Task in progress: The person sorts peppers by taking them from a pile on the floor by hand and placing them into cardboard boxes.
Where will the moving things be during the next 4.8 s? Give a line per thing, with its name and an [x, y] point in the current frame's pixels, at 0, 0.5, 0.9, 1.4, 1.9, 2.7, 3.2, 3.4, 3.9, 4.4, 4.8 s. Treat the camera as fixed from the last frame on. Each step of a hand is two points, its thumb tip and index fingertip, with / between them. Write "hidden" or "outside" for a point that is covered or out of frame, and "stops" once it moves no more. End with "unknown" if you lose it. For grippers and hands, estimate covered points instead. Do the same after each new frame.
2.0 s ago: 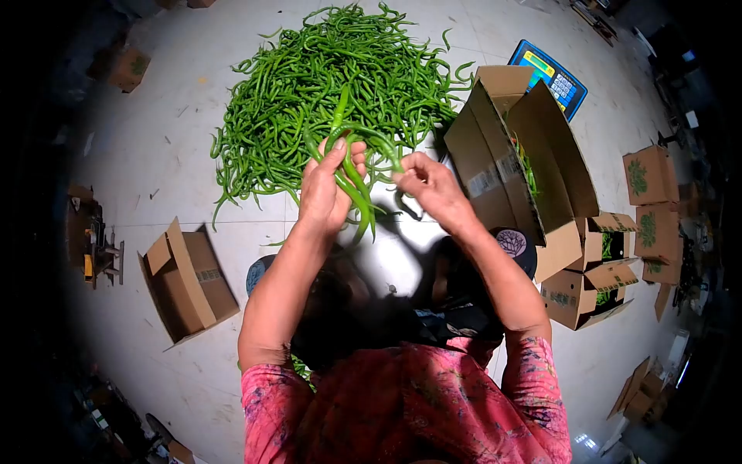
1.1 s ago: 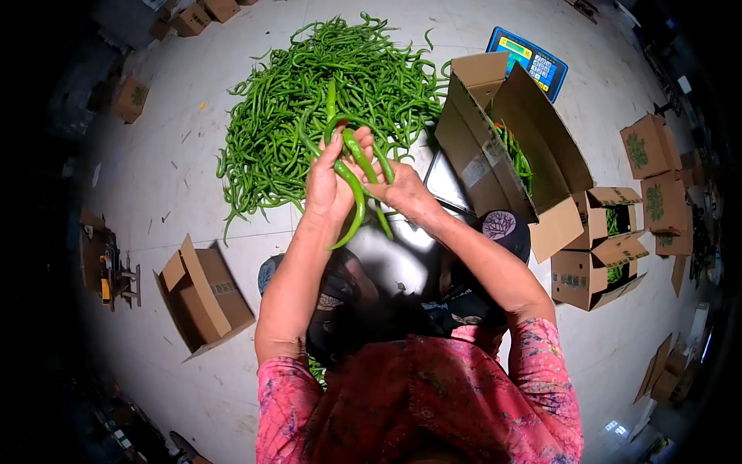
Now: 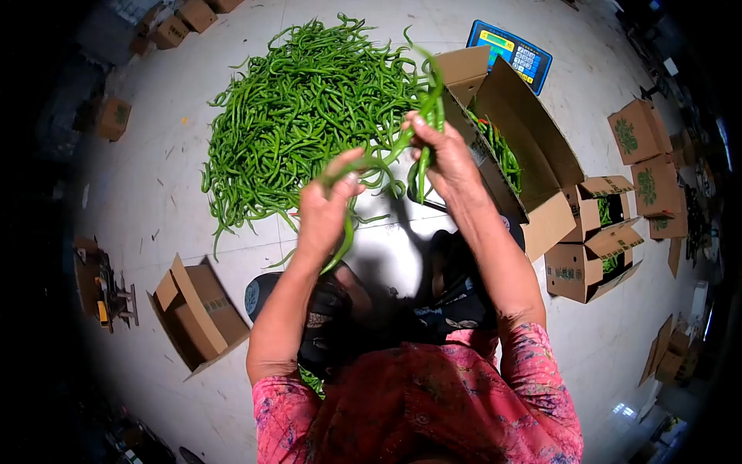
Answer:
bunch of green peppers: [415, 130] [374, 150] [384, 148] [376, 162] [353, 162] [325, 183] [341, 180] [345, 186] [363, 200] [365, 197] [358, 195]
left hand: [356, 177]/[358, 152] [335, 167]/[339, 149] [315, 161]/[315, 138] [290, 164]/[302, 141] [327, 161]/[317, 145] [318, 155]/[325, 142] [322, 158]/[334, 128] [337, 159]/[342, 134] [353, 166]/[357, 132] [368, 165]/[367, 151] [348, 157]/[350, 132]
right hand: [416, 119]/[410, 118] [362, 159]/[365, 159] [375, 147]/[361, 146] [365, 158]/[360, 159] [352, 179]/[354, 168] [345, 209]/[334, 179] [387, 155]/[355, 193] [366, 192]/[357, 206] [373, 196]/[360, 197] [370, 210]/[363, 205] [367, 209]/[354, 201]

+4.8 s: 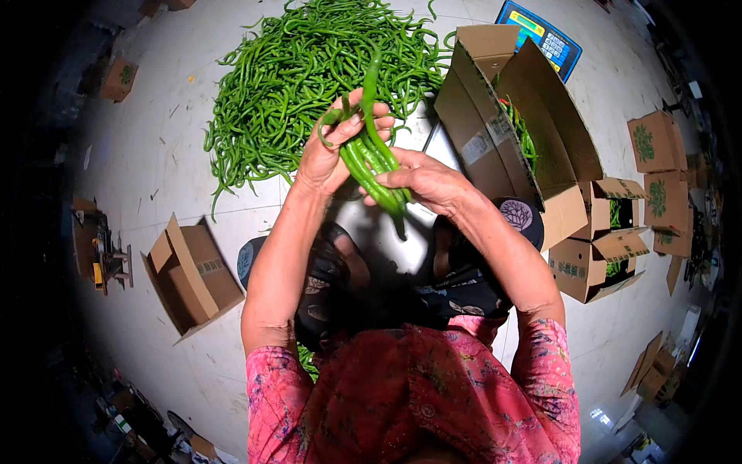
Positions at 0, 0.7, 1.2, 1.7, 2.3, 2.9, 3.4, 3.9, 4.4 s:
bunch of green peppers: [369, 158] [365, 147] [376, 139] [393, 143] [397, 62] [557, 139] hidden hidden hidden
left hand: [361, 116]/[365, 91] [350, 106]/[357, 89] [367, 107]/[372, 93] [377, 109]/[382, 92] [363, 32]/[369, 26] [544, 90]/[528, 75] [293, 176]/[295, 176] [279, 162]/[282, 158] [256, 90]/[236, 84]
right hand: [377, 174]/[363, 165] [391, 143]/[377, 152] [382, 168]/[378, 158] [408, 161]/[392, 143] [444, 198]/[443, 180] [431, 230]/[426, 208] [397, 233]/[398, 226] [396, 227]/[376, 198] [383, 206]/[367, 187]

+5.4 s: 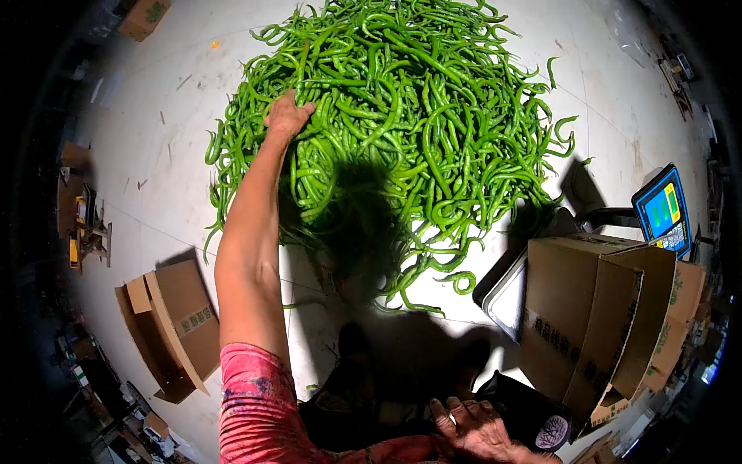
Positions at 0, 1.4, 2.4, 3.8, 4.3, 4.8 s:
bunch of green peppers with one red tip: [297, 97] [340, 447] outside outside [478, 455] outside
left hand: [312, 104]/[290, 88] [323, 459]/[370, 424] outside/[533, 463] outside/[498, 446] [488, 452]/[503, 436] outside/[516, 458]
right hand: [449, 426]/[438, 403] [459, 459]/[455, 449] outside outside/[536, 453] outside/[489, 449] outside/[544, 457]

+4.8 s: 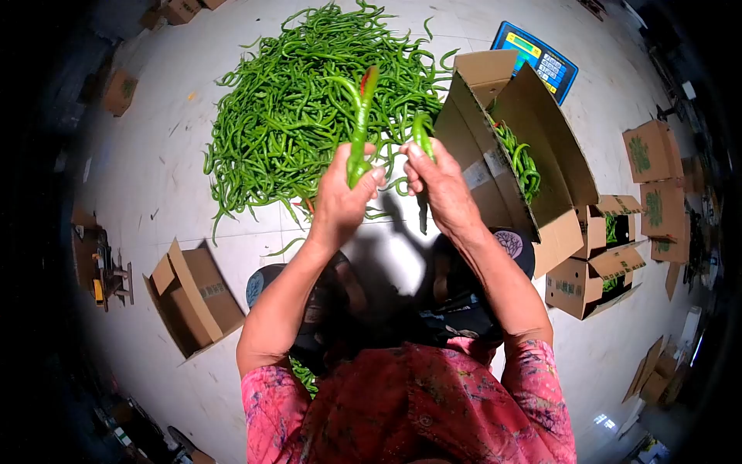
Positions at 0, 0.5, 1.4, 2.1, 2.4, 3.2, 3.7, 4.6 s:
bunch of green peppers with one red tip: [359, 145] [450, 136] [388, 173] [383, 156] [363, 157] [357, 153] [344, 165] [356, 162]
left hand: [380, 168]/[373, 153] [396, 193]/[390, 156] [349, 149]/[344, 130] [361, 159]/[377, 154] [356, 146]/[365, 140] [365, 160]/[378, 152] [342, 141]/[354, 115] [358, 140]/[362, 124]
right hand: [411, 148]/[404, 153] [445, 125]/[445, 120] [377, 177]/[373, 162] [382, 169]/[380, 160] [381, 183]/[384, 155] [374, 197]/[366, 166] [442, 141]/[428, 140] [392, 200]/[401, 169]

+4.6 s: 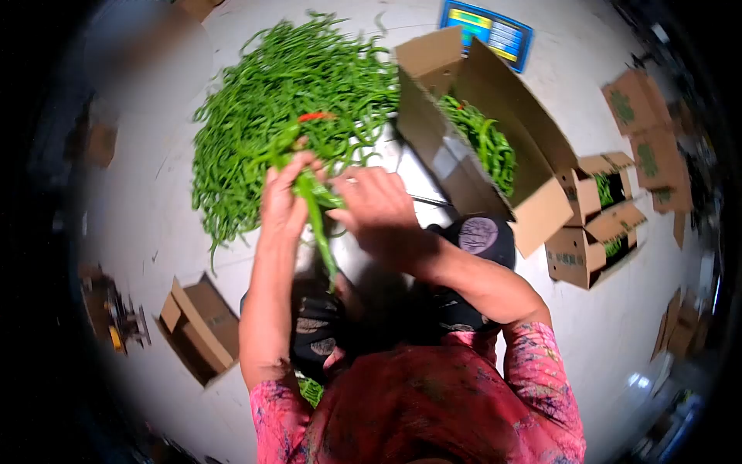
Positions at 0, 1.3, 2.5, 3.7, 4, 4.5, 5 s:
large bunch of green peppers: hidden hidden [227, 170] [243, 158] [241, 160] [229, 171] [213, 174]
left hand: [300, 158]/[304, 142] [296, 201]/[296, 196] [241, 171]/[224, 175] [254, 161]/[228, 168] [253, 166]/[228, 168] [231, 159]/[225, 156] [201, 165]/[208, 153]
right hand: [337, 212]/[338, 180] [356, 282]/[353, 260] [351, 257]/[331, 239] [344, 261]/[324, 241] [352, 265]/[332, 246] [353, 275]/[334, 251] [337, 224]/[325, 204]

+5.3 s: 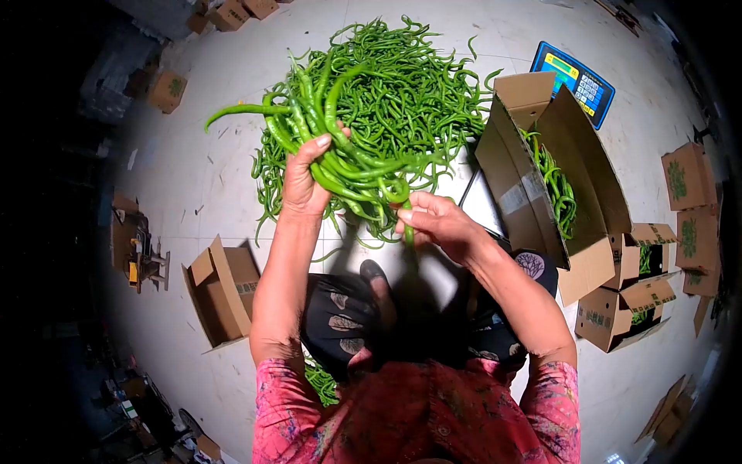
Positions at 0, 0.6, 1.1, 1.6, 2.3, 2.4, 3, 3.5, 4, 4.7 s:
large bunch of green peppers: [327, 153] [301, 165] [295, 172] [306, 171] [300, 170] [300, 169] [325, 170] [377, 189] [376, 197] [378, 187]
long curved green pepper: [401, 195] [392, 187] [383, 152] [394, 147] [408, 135] [398, 152] [600, 139] [566, 193] stops
slender green pepper: [261, 109] [249, 156] [250, 163] [263, 158] [254, 165] [257, 166] [298, 151] [350, 188] [493, 122] [432, 161]
left hand: [324, 139]/[331, 121] [288, 150]/[293, 137] [294, 159]/[301, 143] [307, 160]/[316, 145] [293, 154]/[304, 137] [295, 153]/[308, 139] [334, 173]/[346, 153] [392, 216]/[402, 189] [388, 216]/[406, 177] [387, 183]/[396, 164]
right hand: [402, 210]/[390, 209] [425, 208]/[427, 200] [419, 178]/[410, 176] [429, 173]/[422, 163] [454, 161]/[440, 161] [446, 170]/[432, 171] [598, 166]/[588, 151] [452, 202]/[452, 177] [506, 106]/[499, 101] [410, 173]/[414, 174]

